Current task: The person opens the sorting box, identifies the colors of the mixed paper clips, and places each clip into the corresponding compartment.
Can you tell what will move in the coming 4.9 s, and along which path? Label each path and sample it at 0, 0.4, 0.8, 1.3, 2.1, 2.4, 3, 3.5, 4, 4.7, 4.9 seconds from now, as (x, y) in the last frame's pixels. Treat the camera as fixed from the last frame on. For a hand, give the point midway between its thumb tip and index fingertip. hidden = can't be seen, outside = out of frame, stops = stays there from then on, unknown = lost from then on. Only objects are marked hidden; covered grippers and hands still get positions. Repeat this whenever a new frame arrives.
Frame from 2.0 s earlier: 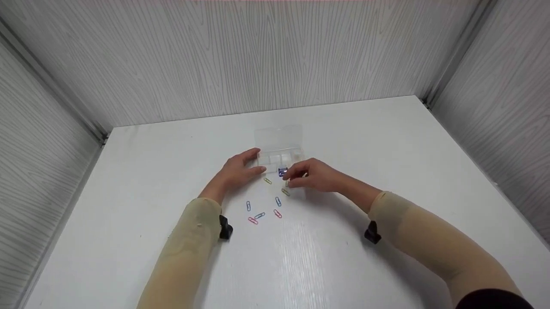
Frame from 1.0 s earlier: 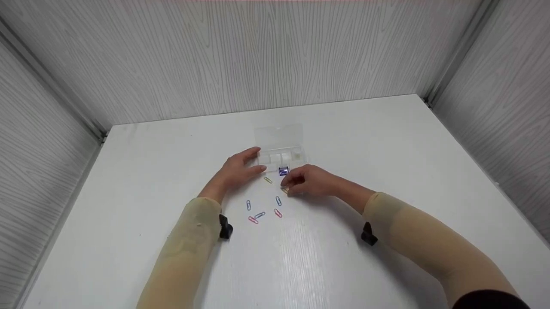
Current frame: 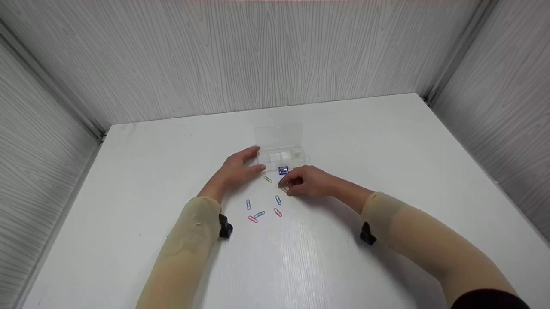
yellow paper clip: (285, 190) (285, 190) (285, 191) (286, 192) (286, 192) (285, 193) (285, 193) (293, 173) (299, 145) stops
right hand: (280, 186) (280, 186) (281, 187) (282, 187) (283, 186) (283, 186) (284, 185) (291, 165) (298, 139) stops

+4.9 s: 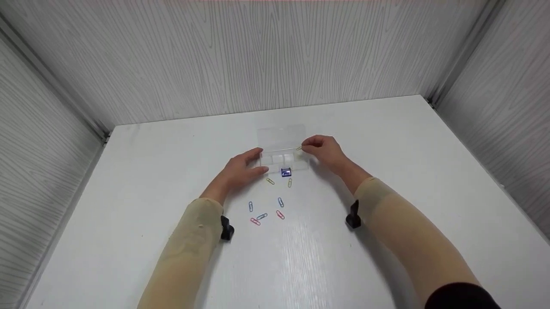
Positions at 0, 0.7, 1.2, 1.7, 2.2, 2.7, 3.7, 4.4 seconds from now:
right hand: (299, 143) (301, 143) (297, 152) (290, 169) (288, 175) (287, 178) stops

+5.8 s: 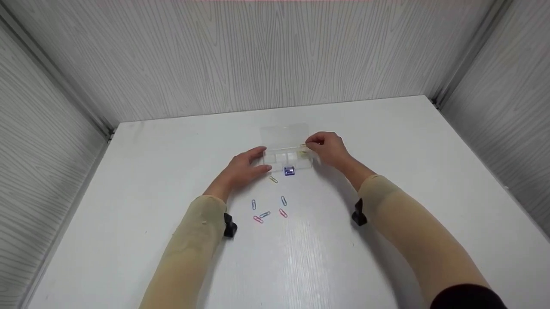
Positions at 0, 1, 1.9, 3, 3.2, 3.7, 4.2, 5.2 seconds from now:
yellow paper clip: (273, 179) (273, 179) (274, 180) (275, 187) (275, 190) (278, 193) stops
right hand: (304, 141) (292, 153) (274, 179) (274, 185) (274, 186) (276, 187) stops

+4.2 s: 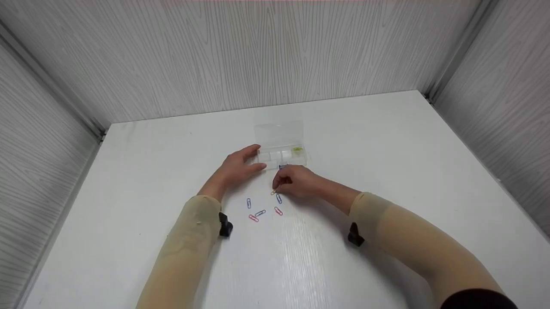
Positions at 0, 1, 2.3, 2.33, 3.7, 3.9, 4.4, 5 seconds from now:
yellow paper clip: (273, 192) (273, 193) (269, 192) (269, 192) (289, 156) (294, 145) (295, 144) hidden
right hand: (272, 186) (272, 188) (268, 186) (268, 186) (288, 150) (294, 140) stops

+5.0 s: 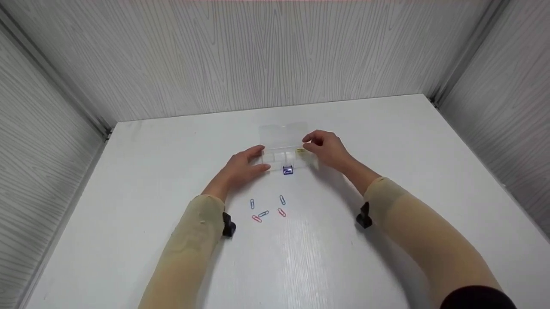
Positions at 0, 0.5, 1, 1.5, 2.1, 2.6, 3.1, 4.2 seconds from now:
blue paper clip: (282, 200) (282, 200) (282, 200) (282, 199) (282, 199) (284, 200) (281, 202) (286, 173)
right hand: (300, 140) (289, 160) (281, 184) (279, 193) (278, 195) (279, 195) (280, 196) (286, 167)

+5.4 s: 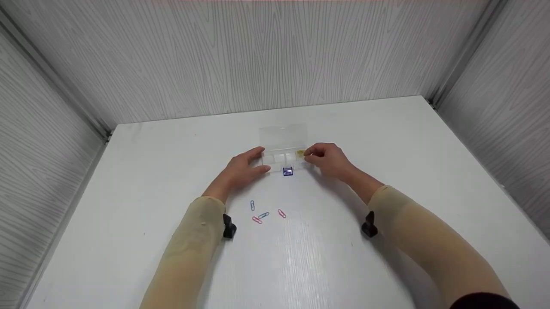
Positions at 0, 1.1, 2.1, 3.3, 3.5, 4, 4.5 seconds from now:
blue paper clip: (264, 215) (264, 215) (262, 216) (263, 220) (263, 218) (279, 179) (297, 156)
right hand: (302, 154) (268, 196) (261, 211) (265, 213) (265, 212) (280, 175) (298, 153)

